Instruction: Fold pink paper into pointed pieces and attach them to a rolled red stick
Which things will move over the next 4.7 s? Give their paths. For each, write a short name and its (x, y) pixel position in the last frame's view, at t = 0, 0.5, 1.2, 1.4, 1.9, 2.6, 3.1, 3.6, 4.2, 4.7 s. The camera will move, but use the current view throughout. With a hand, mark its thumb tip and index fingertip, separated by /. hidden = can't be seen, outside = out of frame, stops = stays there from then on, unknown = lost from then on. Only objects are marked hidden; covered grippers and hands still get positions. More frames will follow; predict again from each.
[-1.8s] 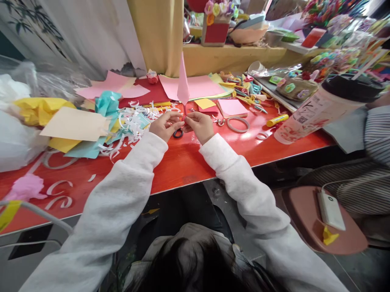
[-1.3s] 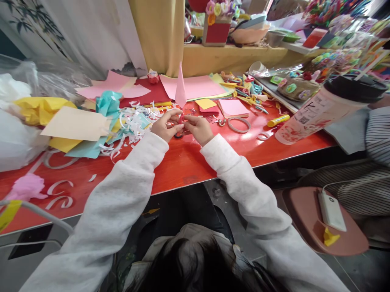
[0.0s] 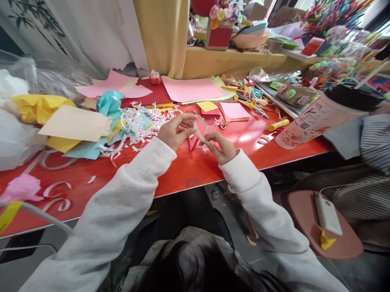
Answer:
thin roll of tape: (200, 130) (206, 133) (209, 132) (212, 131) (211, 137) hidden hidden (240, 135) stops
left hand: (196, 131)/(197, 120) (199, 133)/(203, 124) (203, 137)/(204, 132) (206, 138)/(203, 138) (206, 135)/(206, 123) (206, 135)/(205, 138) (197, 127)/(199, 128) (193, 129)/(199, 132) (193, 130)/(194, 129) (193, 130)/(195, 132)
right hand: (204, 144)/(203, 141) (210, 140)/(202, 137) (209, 140)/(204, 137) (209, 138)/(204, 129) (209, 137)/(203, 136) (207, 138)/(202, 138) (235, 132)/(236, 119) (201, 146)/(200, 143) (196, 140)/(192, 141) (196, 139)/(191, 140)

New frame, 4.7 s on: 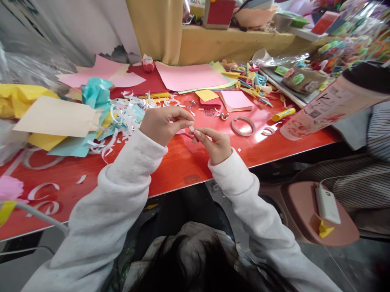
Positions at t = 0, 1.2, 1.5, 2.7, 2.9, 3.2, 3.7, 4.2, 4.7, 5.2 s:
pointed pink paper piece on red stick: (182, 131) (182, 131) (182, 131) (182, 131) (182, 131) (182, 131) (183, 108) (186, 87) (226, 104) (220, 103)
left hand: (191, 121)/(193, 123) (192, 128)/(193, 131) (194, 132)/(194, 124) (193, 133)/(196, 131) (194, 134)/(197, 132) (173, 112)/(171, 113) (193, 125)/(188, 140) (187, 120)/(182, 117) (196, 126)/(195, 114) (194, 121)/(187, 114)
right hand: (194, 132)/(188, 133) (194, 135)/(189, 136) (196, 136)/(190, 136) (196, 136)/(190, 136) (197, 136)/(190, 135) (197, 134)/(191, 133) (200, 135)/(196, 128) (198, 140)/(186, 129) (207, 112)/(200, 120) (205, 111)/(198, 122)

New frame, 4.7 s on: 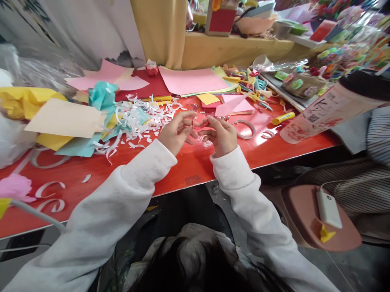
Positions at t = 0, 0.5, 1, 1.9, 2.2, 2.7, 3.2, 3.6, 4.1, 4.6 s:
pointed pink paper piece on red stick: (227, 108) (221, 107) (218, 103) (215, 98) (213, 99) (214, 103) (211, 105) (210, 108) (209, 109) (211, 105)
left hand: (198, 129)/(197, 117) (196, 123)/(189, 116) (194, 129)/(192, 119) (189, 127)/(192, 125) (187, 127)/(193, 127) (190, 130)/(195, 129) (192, 131)/(195, 126) (191, 131)/(197, 131) (197, 135)/(200, 137) (196, 134)/(197, 127)
right hand: (208, 115)/(201, 123) (206, 114)/(199, 124) (199, 121)/(198, 119) (198, 127)/(194, 115) (200, 124)/(193, 117) (196, 128)/(193, 128) (196, 129)/(192, 129) (194, 132)/(189, 133) (190, 136)/(193, 138) (196, 131)/(194, 116)

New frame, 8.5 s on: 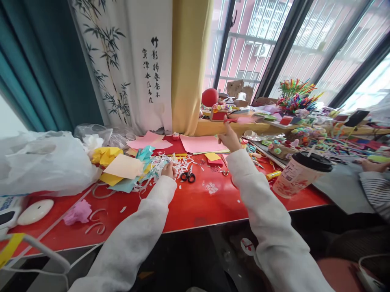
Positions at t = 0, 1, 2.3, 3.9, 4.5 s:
pointed pink paper piece on red stick: hidden (185, 153) (174, 153) (178, 156) (239, 136)
left hand: (172, 162)/(175, 166) (176, 162)/(180, 166) (178, 159)/(174, 157) unknown
right hand: (217, 137)/(218, 121) (199, 156)/(203, 135) (183, 178)/(186, 169) (188, 170)/(186, 167) (240, 152)/(235, 150)

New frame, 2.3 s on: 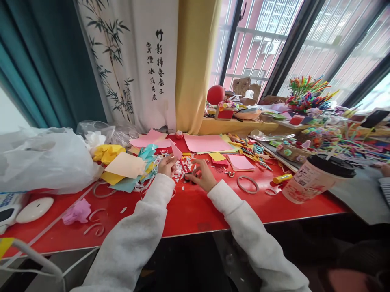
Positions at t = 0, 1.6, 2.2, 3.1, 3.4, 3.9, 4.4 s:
pointed pink paper piece on red stick: (177, 152) (181, 154) (248, 135) (270, 140) (266, 146) hidden hidden
right hand: (186, 178)/(189, 169) (191, 169)/(190, 166) (248, 151)/(242, 150) (274, 149)/(272, 150) (270, 154)/(269, 153) (268, 154)/(267, 153) (259, 150)/(264, 143)

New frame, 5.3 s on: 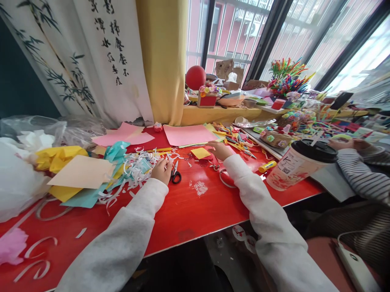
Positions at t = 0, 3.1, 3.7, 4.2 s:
right hand: (209, 150)/(206, 145) (215, 158)/(217, 151) (246, 141)/(251, 136) (255, 133)/(255, 135)

